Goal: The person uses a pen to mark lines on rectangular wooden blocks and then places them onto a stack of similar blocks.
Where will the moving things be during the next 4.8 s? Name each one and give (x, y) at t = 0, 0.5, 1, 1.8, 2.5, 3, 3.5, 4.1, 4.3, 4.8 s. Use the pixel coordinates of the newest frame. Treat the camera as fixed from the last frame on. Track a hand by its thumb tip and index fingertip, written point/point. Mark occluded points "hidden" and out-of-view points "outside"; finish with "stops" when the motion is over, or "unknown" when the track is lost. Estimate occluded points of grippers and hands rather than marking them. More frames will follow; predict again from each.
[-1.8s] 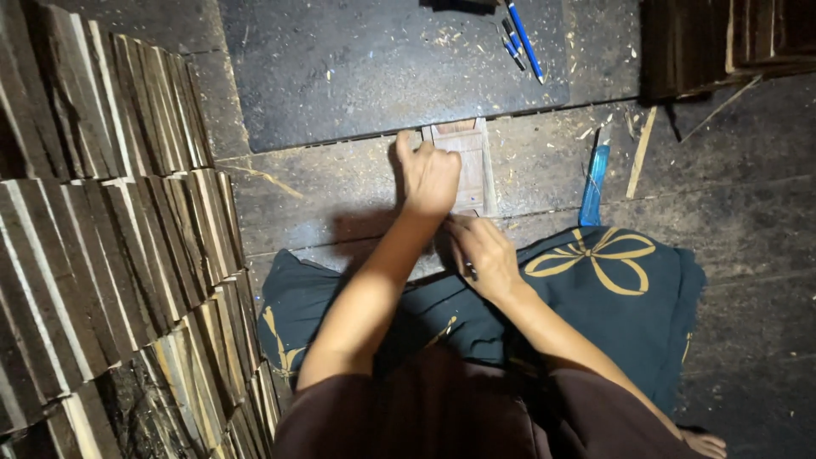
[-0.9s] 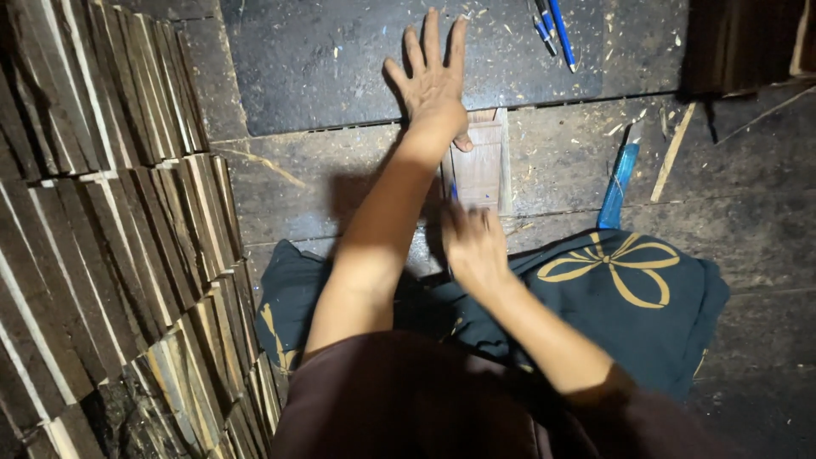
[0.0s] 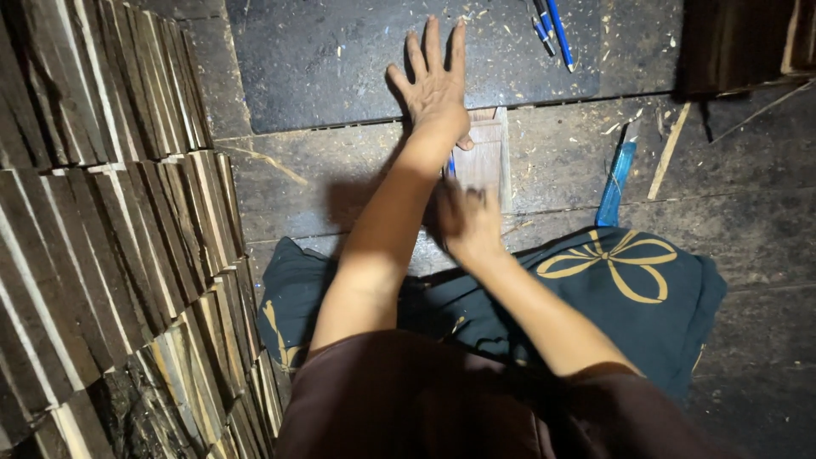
blue pen: (451, 170) (481, 268) (542, 170) (494, 123) (511, 82) (559, 194) (491, 251) (487, 251) (489, 248) (498, 233)
left hand: (462, 140)/(455, 21) (456, 138)/(458, 32) (468, 208)/(470, 167) (470, 204)/(467, 166) (462, 190)/(467, 153) (476, 201)/(470, 164) (457, 196)/(463, 164) (462, 195)/(468, 163) (461, 195)/(466, 163) (445, 198)/(453, 171)
right hand: (444, 206)/(441, 190) (496, 273)/(481, 271) (521, 159)/(531, 153) (473, 120)/(475, 118) (504, 107)/(499, 106) (536, 176)/(540, 181) (480, 240)/(477, 239) (478, 245)/(474, 240) (481, 242)/(478, 237) (469, 218)/(497, 183)

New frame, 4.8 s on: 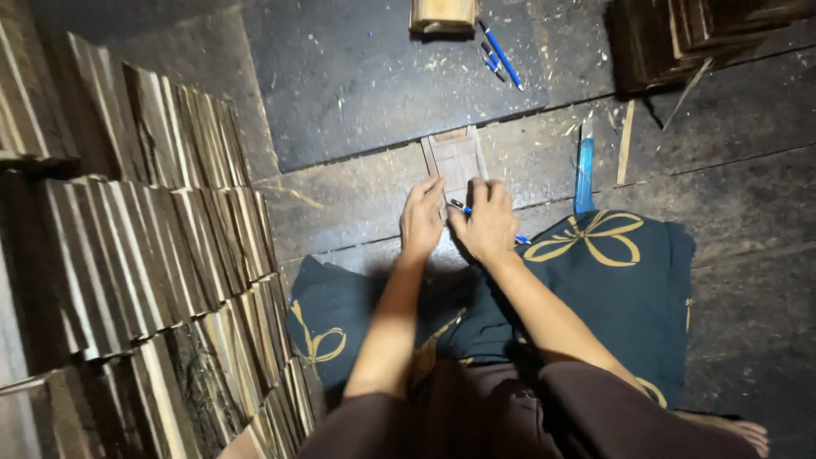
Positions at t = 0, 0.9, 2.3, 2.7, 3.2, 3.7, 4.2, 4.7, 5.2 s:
blue pen: (486, 221) (496, 210) (303, 401) (300, 395) (301, 408) (322, 401) (587, 227) outside (661, 159)
thin notched wooden template: (458, 172) (512, 157) stops
dark brown wooden block with pale edges: (456, 172) (456, 174) outside outside outside outside hidden hidden hidden
reddish wooden block with yellow streak: hidden hidden hidden hidden hidden hidden outside outside (714, 5)
left hand: (439, 199)/(442, 175) (445, 215)/(422, 191) outside outside outside outside (416, 236)/(386, 207) (426, 173)/(415, 148) (418, 165)/(409, 144)
right hand: (459, 211)/(478, 178) (480, 204)/(492, 190) (282, 434)/(284, 413) (274, 433)/(273, 396) (283, 438)/(280, 406) (297, 419)/(294, 397) (558, 219)/(567, 211) outside (778, 74)/(689, 78)

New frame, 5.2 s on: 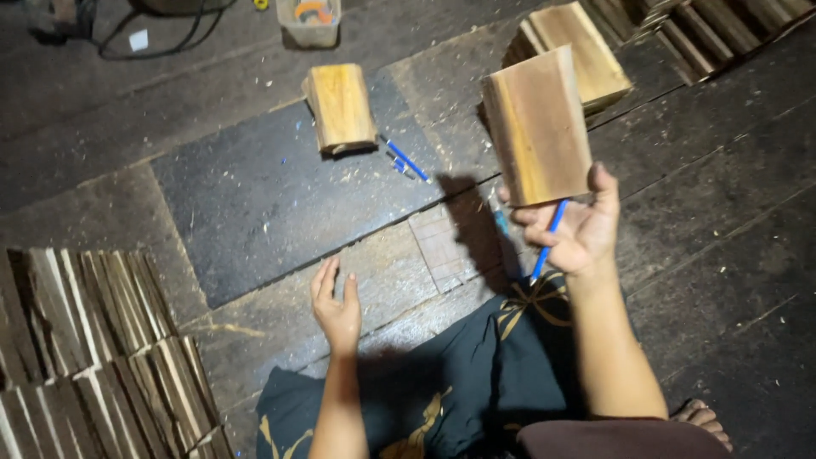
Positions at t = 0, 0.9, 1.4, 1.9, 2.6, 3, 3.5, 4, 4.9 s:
blue pen: (549, 238) (443, 307) (441, 312) (444, 307) (438, 286) (436, 288) (453, 263) (406, 288) (444, 272)
thin notched wooden template: (441, 249) (441, 249) (441, 249) (441, 249) (441, 249) (441, 249) (435, 241) (384, 264) (426, 241)
reddish wooden block with yellow streak: (538, 128) (378, 273) (378, 279) (378, 273) (382, 271) stops
left hand: (350, 278)/(336, 260) (366, 279)/(346, 254) (367, 284)/(350, 263) (362, 284)/(345, 261) (393, 304)/(359, 267) (400, 322)/(375, 270) (397, 303)/(367, 266) (382, 294)/(368, 266) (380, 294)/(365, 266)
right hand: (603, 163)/(545, 174) (414, 295)/(420, 303) (411, 299)/(415, 299) (416, 297)/(417, 289) (418, 295)/(424, 284) (420, 299)/(428, 289) (438, 282)/(453, 250) (386, 303)/(402, 268) (424, 284)/(443, 256)

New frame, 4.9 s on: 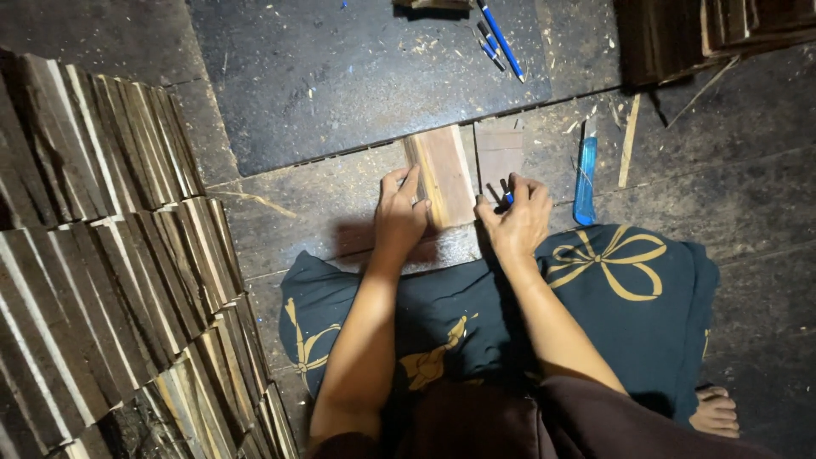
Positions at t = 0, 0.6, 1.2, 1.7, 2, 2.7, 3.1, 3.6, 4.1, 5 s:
blue pen: (509, 199) (514, 195) outside outside outside outside (697, 177) (494, 244) (515, 218) (490, 212)
reddish wooden block with yellow streak: (441, 177) (451, 177) outside outside outside outside outside outside hidden hidden
pale yellow wooden block: hidden outside outside outside outside outside (651, 79) (433, 190) (441, 193) (442, 185)
left hand: (429, 204)/(419, 168) (422, 191)/(413, 166) (429, 189)/(418, 162) (426, 197)/(415, 171) (426, 195)/(414, 168) (426, 195)/(413, 168) (431, 194)/(424, 169) (418, 188)/(425, 179) (429, 185)/(432, 174) (446, 249)/(429, 176)
right hand: (481, 206)/(513, 179) (473, 193)/(486, 179) outside outside outside outside (713, 117)/(687, 152) (467, 235)/(469, 213) (478, 214)/(480, 204) (473, 209)/(479, 201)

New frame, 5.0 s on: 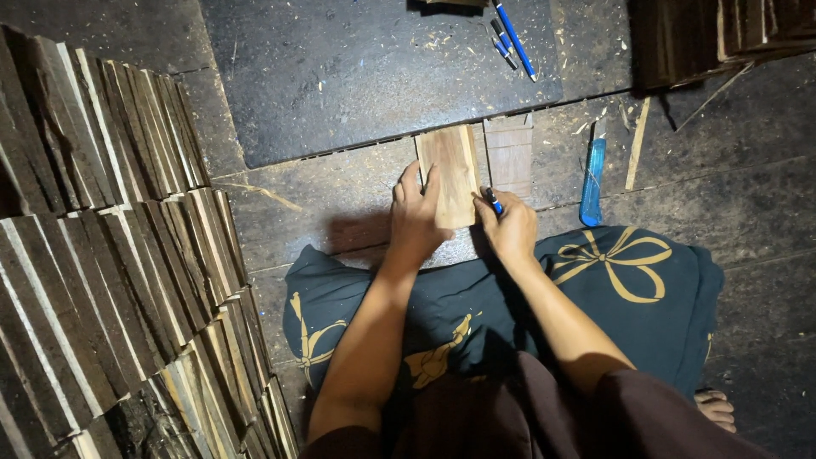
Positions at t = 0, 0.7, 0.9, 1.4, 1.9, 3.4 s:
blue pen: (496, 205) (533, 185) (500, 206) (467, 207) (529, 197) (466, 214)
thin notched wooden template: (510, 157) (513, 157) (475, 175) (449, 167) stops
left hand: (451, 242)/(436, 167) (457, 228)/(432, 165) (438, 195)/(421, 161) stops
right hand: (479, 203)/(485, 195) (499, 199)/(535, 173) (462, 216)/(495, 186) (438, 206)/(466, 176) (510, 195)/(520, 188) (442, 216)/(468, 187)

